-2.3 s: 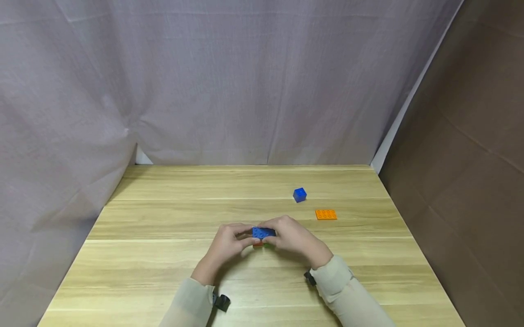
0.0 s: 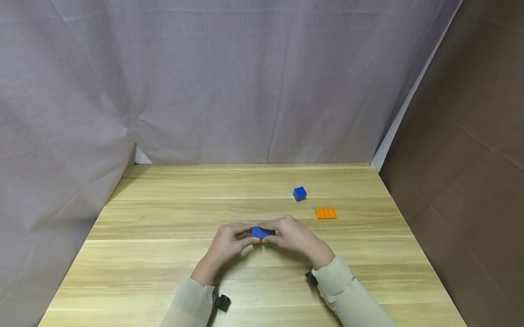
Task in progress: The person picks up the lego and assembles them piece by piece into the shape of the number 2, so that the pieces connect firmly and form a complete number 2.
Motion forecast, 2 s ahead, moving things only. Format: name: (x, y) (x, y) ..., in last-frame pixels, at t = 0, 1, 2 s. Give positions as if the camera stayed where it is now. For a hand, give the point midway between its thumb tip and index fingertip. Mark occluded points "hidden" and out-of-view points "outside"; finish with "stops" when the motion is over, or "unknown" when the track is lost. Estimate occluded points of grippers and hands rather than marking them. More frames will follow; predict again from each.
right hand: (268, 231) (283, 212) (306, 191)

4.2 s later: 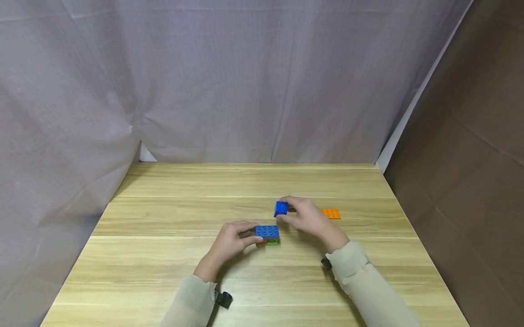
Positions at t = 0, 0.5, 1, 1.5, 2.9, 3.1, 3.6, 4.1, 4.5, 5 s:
small blue square lego brick: (281, 209) (279, 212) (278, 215) (277, 220) (272, 225) stops
right hand: (286, 210) (285, 213) (283, 217) (282, 223) (277, 229) stops

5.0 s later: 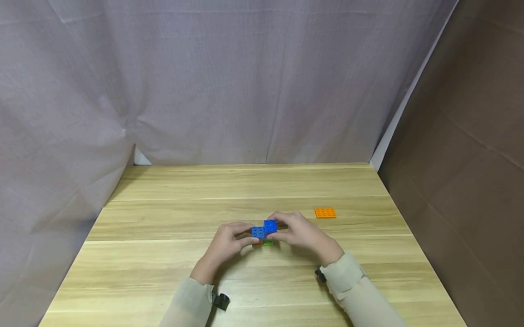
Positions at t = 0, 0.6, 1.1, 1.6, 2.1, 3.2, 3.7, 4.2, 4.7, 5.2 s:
right hand: (275, 231) (275, 231) (275, 231) (276, 230) (276, 228) (275, 228) (276, 228) (285, 224) (307, 210) (323, 208)

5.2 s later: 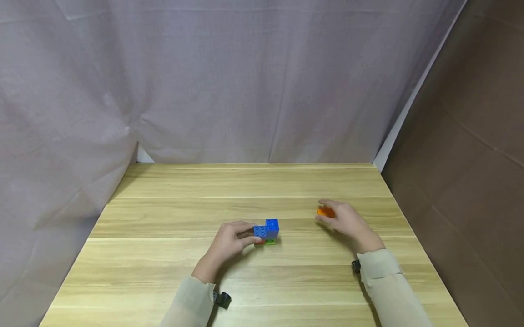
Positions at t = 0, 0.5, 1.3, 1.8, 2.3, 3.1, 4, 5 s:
flat orange lego plate: (327, 213) (326, 213) (327, 212) (324, 211) (324, 211) (325, 210) (311, 205) (281, 211)
right hand: (325, 208) (326, 210) (333, 211) (332, 210) (331, 210) (333, 208) (317, 204) (289, 212)

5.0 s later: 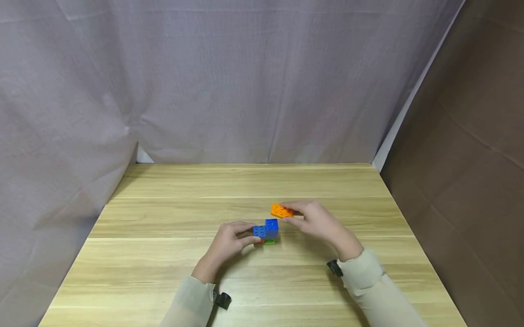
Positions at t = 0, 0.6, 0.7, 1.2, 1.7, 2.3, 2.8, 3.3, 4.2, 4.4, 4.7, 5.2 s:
flat orange lego plate: (282, 211) (270, 218) (270, 219) (267, 222) stops
right hand: (289, 212) (278, 219) (277, 220) (276, 222) (274, 223) stops

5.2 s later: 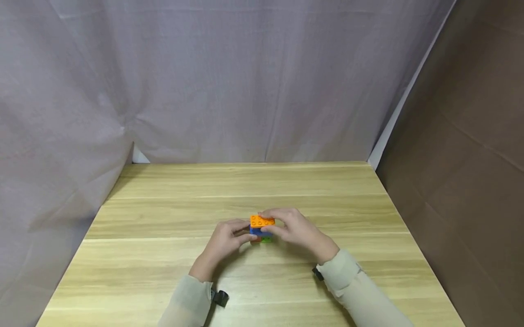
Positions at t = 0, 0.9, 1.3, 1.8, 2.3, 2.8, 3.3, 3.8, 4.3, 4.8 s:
blue, red and green lego stack: (261, 235) (261, 235) (261, 236) (261, 235) (261, 235) (261, 234) (262, 228) (262, 223) stops
small blue square lego brick: hidden hidden hidden (266, 230) (266, 230) (267, 223) (268, 211) (268, 206) stops
flat orange lego plate: (262, 221) (262, 221) (263, 222) (262, 221) (262, 220) (262, 213) (263, 203) (263, 198) stops
left hand: (264, 229) (265, 229) (265, 229) (263, 228) (262, 229) (262, 226) (263, 219) (263, 214) stops
right hand: (270, 223) (270, 224) (271, 222) (278, 220) (278, 224) (279, 215) (280, 205) (279, 200) (278, 202) (277, 206)

